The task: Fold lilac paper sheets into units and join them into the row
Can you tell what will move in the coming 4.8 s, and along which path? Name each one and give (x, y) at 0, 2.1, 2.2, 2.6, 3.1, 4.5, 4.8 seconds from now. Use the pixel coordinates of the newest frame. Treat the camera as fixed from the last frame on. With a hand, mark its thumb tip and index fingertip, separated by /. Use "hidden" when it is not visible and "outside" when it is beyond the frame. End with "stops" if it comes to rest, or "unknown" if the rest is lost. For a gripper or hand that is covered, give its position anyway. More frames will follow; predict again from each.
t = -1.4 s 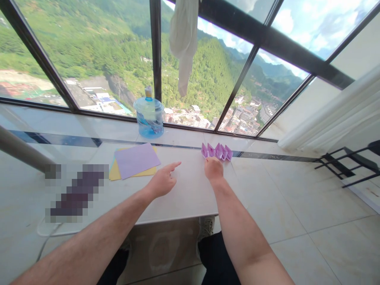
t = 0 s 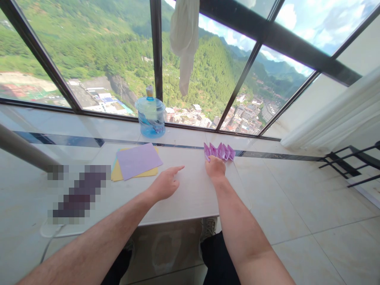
lilac paper sheet: (139, 161) (152, 155) (161, 157) (194, 169) (196, 170) (185, 174) (185, 173)
left hand: (174, 182)/(183, 167) (138, 160)/(125, 153) unknown
right hand: (208, 162)/(207, 159) (165, 162)/(167, 162) (173, 165)/(175, 164) (202, 165)/(201, 165) (205, 171)/(202, 169) (196, 172)/(197, 158) (196, 171)/(197, 158)

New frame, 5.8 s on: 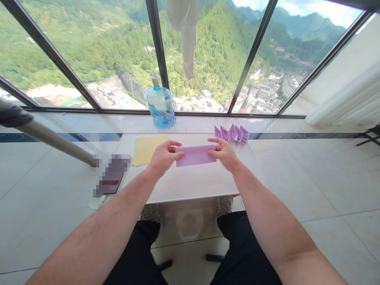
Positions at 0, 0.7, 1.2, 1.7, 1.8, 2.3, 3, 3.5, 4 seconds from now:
lilac paper sheet: (196, 155) (195, 160) (199, 167) (199, 170) (199, 171) (198, 173) (192, 160) (188, 159) (188, 153)
left hand: (187, 153)/(181, 146) (188, 157)/(185, 149) (196, 160)/(192, 155) (193, 156)/(191, 158) (193, 155)/(190, 158) (190, 157)/(190, 161) (181, 150)/(179, 153) (178, 149)/(175, 153) (178, 146)/(175, 151)
right hand: (207, 153)/(208, 141) (203, 158)/(204, 147) (194, 159)/(195, 162) (194, 160)/(196, 162) (193, 159)/(195, 162) (190, 161)/(195, 165) (208, 153)/(209, 157) (207, 147)/(208, 148) (201, 152)/(203, 153)

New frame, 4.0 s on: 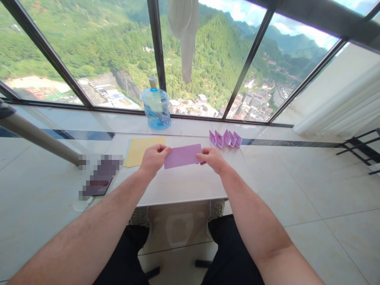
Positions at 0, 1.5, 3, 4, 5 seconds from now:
lilac paper sheet: (182, 156) (183, 156) (175, 176) (177, 183) (180, 173)
left hand: (172, 149)/(170, 153) (172, 148)/(169, 153) (189, 163)/(184, 160) (188, 162)/(183, 166) (187, 162)/(183, 168)
right hand: (196, 156)/(197, 157) (197, 154)/(200, 159) (188, 167)/(195, 169) (192, 171)/(197, 171) (194, 165)/(200, 166)

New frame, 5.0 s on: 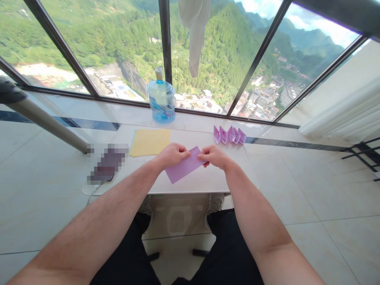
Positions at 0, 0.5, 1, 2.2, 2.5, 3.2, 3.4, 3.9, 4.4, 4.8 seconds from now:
lilac paper sheet: (183, 165) (182, 168) (192, 164) (193, 157) (191, 159) stops
left hand: (191, 155)/(187, 160) (192, 154)/(188, 158) (192, 155)/(186, 160) (188, 162)/(191, 154) (188, 162)/(190, 155) (188, 162)/(193, 155) (188, 162)/(193, 156) (190, 160)/(193, 155) stops
right hand: (197, 158)/(204, 160) (195, 159)/(201, 161) (201, 148)/(204, 152) (198, 153)/(196, 152) (200, 156)/(193, 155) (198, 161)/(191, 156) stops

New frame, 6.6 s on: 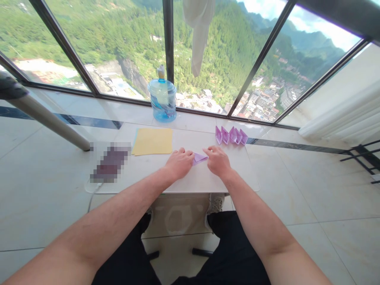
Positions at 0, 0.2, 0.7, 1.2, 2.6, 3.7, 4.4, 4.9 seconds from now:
lilac paper sheet: (197, 158) (196, 159) (196, 159) (196, 163) (195, 156) (193, 154) (192, 154) (190, 153)
left hand: (193, 161)/(194, 158) (192, 161)/(194, 158) (192, 164)/(197, 159) (197, 170)/(198, 157) (192, 170)/(193, 165) (188, 171)/(195, 162) (188, 172)/(195, 163) (189, 173)/(197, 160)
right hand: (209, 157)/(202, 151) (203, 160)/(196, 155) (213, 162)/(205, 157) (199, 162)/(195, 157) (206, 164)/(202, 165) (205, 159)/(202, 160) (200, 152)/(200, 153) (198, 153)/(198, 153)

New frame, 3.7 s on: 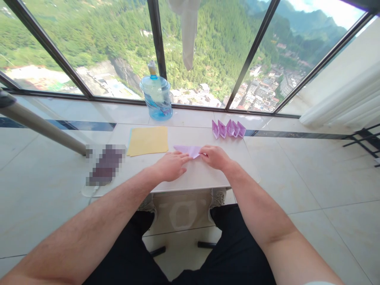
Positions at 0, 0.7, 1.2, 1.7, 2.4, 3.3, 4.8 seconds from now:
right hand: (202, 155)/(199, 156) (197, 148)/(197, 150) (195, 149)/(196, 149) (195, 150)/(195, 148) (195, 149)/(196, 149) (194, 152)/(200, 145) (194, 156)/(199, 154)

